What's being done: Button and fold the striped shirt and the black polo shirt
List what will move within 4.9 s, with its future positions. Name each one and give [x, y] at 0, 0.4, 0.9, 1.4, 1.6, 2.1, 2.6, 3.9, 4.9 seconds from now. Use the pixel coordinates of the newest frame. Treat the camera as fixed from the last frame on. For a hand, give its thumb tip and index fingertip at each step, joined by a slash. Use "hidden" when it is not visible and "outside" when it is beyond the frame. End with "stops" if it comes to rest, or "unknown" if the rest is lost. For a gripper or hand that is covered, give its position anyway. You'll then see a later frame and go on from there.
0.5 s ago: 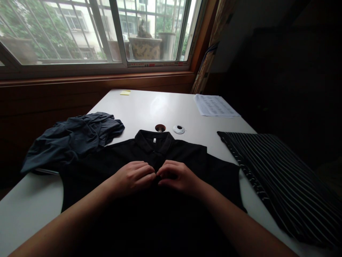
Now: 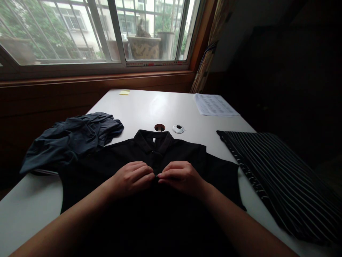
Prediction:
left hand: [152, 180]/[154, 178] [151, 180]/[155, 178] [153, 181]/[154, 180] [154, 181]/[153, 182] [154, 183]/[151, 183] [155, 181]/[148, 184] [154, 182]/[150, 184] [151, 185]/[152, 185] [148, 186]/[157, 183]
right hand: [161, 184]/[158, 180] [160, 181]/[157, 179] [157, 181]/[158, 179] [158, 183]/[159, 181] [158, 182]/[159, 182] [157, 181]/[160, 181] [158, 182]/[161, 181] [158, 182]/[160, 183] [160, 174]/[161, 176]

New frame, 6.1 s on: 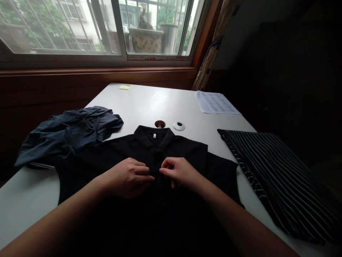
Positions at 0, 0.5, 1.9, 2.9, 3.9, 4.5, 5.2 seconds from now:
left hand: [148, 183]/[155, 182] [148, 186]/[155, 185] [150, 180]/[158, 177] [149, 179]/[157, 180] [155, 178]/[154, 178] [155, 177]/[155, 178] [154, 182]/[157, 179]

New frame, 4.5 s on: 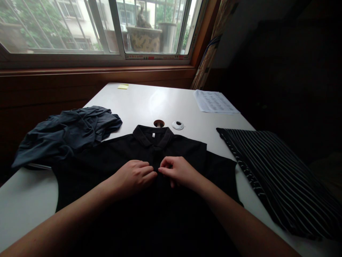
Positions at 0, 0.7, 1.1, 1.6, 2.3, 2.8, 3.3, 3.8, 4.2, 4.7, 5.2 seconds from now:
left hand: [154, 177]/[154, 177] [153, 181]/[156, 179] [153, 179]/[156, 177] [149, 179]/[154, 178] [149, 179]/[154, 178] [150, 180]/[154, 174] [150, 180]/[156, 178] [149, 181]/[154, 178] [148, 163]/[150, 161] [150, 169]/[159, 165] [151, 174]/[159, 173]
right hand: [158, 171]/[160, 172] [159, 171]/[161, 172] [159, 171]/[160, 172] [159, 171]/[160, 172] [159, 171]/[160, 172] [159, 171]/[160, 172] [159, 171]/[160, 172] [159, 171]/[160, 172] [159, 171]/[160, 172] [161, 165]/[161, 167] [164, 164]/[158, 161]

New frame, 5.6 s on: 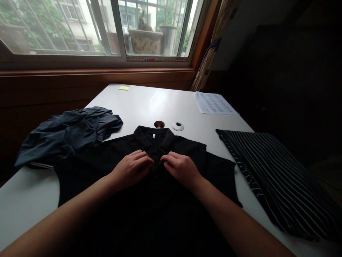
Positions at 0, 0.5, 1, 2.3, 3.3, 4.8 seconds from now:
black polo shirt: [152, 195] [150, 198] [148, 201] [154, 198] [152, 193] [153, 194]

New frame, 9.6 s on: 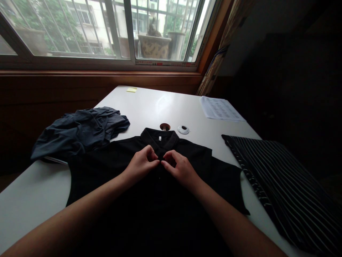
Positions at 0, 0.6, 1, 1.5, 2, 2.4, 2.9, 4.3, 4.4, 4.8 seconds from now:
left hand: [159, 161]/[153, 159] [160, 161]/[152, 160] [160, 161]/[151, 160] [160, 161]/[151, 160] [160, 161]/[153, 160] [160, 161]/[155, 161] [158, 161]/[156, 161] [158, 165]/[163, 164] [158, 165]/[162, 163] [157, 163]/[160, 161]
right hand: [163, 162]/[164, 160] [164, 162]/[165, 162] [164, 163]/[164, 163] [167, 161]/[165, 161] [165, 162]/[165, 162] [163, 166]/[163, 164] [165, 165]/[163, 166] [171, 158]/[168, 148] [171, 157]/[170, 146] [171, 157]/[171, 147]

